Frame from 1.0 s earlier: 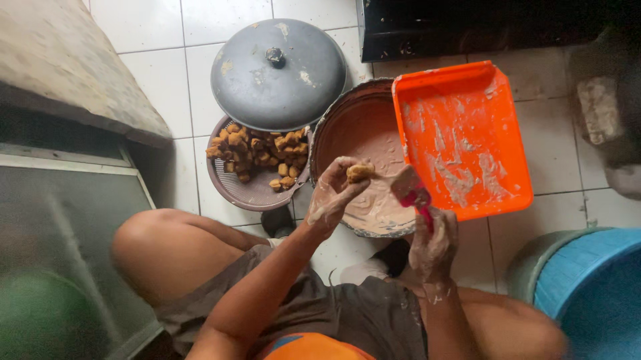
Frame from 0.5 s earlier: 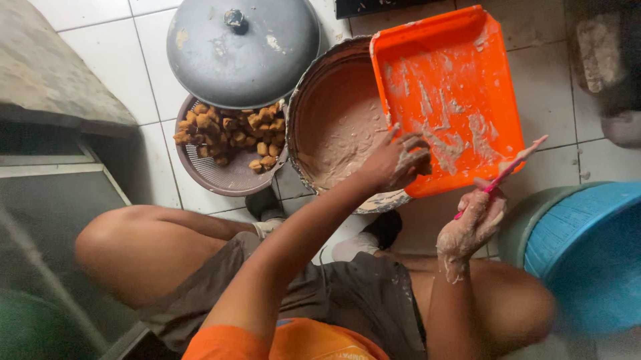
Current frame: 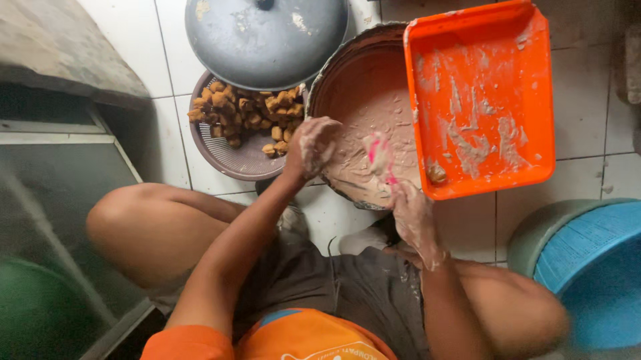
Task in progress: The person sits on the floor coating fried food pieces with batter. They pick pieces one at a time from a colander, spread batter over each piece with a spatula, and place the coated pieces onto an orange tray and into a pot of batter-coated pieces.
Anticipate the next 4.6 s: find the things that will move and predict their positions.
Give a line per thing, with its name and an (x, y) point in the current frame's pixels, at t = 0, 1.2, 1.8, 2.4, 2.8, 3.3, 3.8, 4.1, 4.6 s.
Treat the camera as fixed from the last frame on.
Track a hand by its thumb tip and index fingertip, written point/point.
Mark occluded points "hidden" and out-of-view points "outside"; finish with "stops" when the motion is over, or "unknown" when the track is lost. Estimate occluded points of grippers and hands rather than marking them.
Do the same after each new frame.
pink-handled spatula: (382, 163) (383, 169) (395, 153) (405, 163) (389, 166) (403, 161) (404, 164) (394, 169) (388, 168)
fried food piece: hidden hidden (369, 175) (369, 178) (372, 149) (366, 162) (360, 148) (363, 151) (357, 155)
left hand: (332, 139)/(337, 127) (294, 137)/(293, 129) (380, 177)/(374, 171) (369, 171)/(373, 173) (372, 161)/(366, 141) (373, 179)/(378, 136) (359, 153)/(366, 141) (368, 162)/(367, 139) (361, 161)/(359, 138)
right hand: (400, 190)/(394, 187) (379, 186)/(385, 183) (378, 181)/(380, 173) (388, 182)/(388, 175) (393, 182)/(380, 183) (411, 179)/(411, 174) (410, 187)/(417, 178) (400, 189)/(401, 182) (401, 189)/(399, 186)

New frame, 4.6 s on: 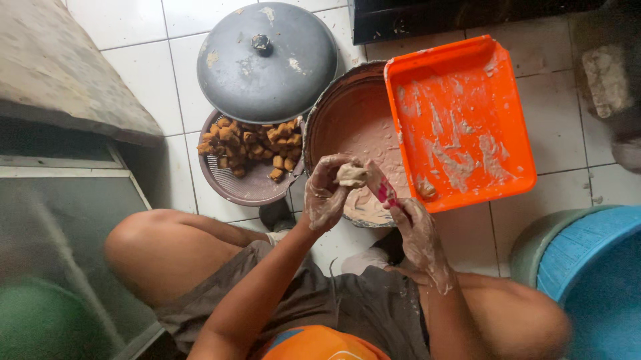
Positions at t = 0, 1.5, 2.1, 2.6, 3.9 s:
pink-handled spatula: (382, 188) (362, 197) (370, 214) (380, 201) (414, 191)
fried food piece: (351, 176) (451, 188) stops
left hand: (355, 181)/(351, 161) (256, 158)/(256, 151) (295, 183)/(285, 173) (292, 168)/(276, 154) (384, 218)/(384, 210)
right hand: (394, 207)/(393, 205) (376, 208)/(379, 204) (389, 225)/(382, 219) (388, 222)/(383, 214) (390, 212)/(397, 205)

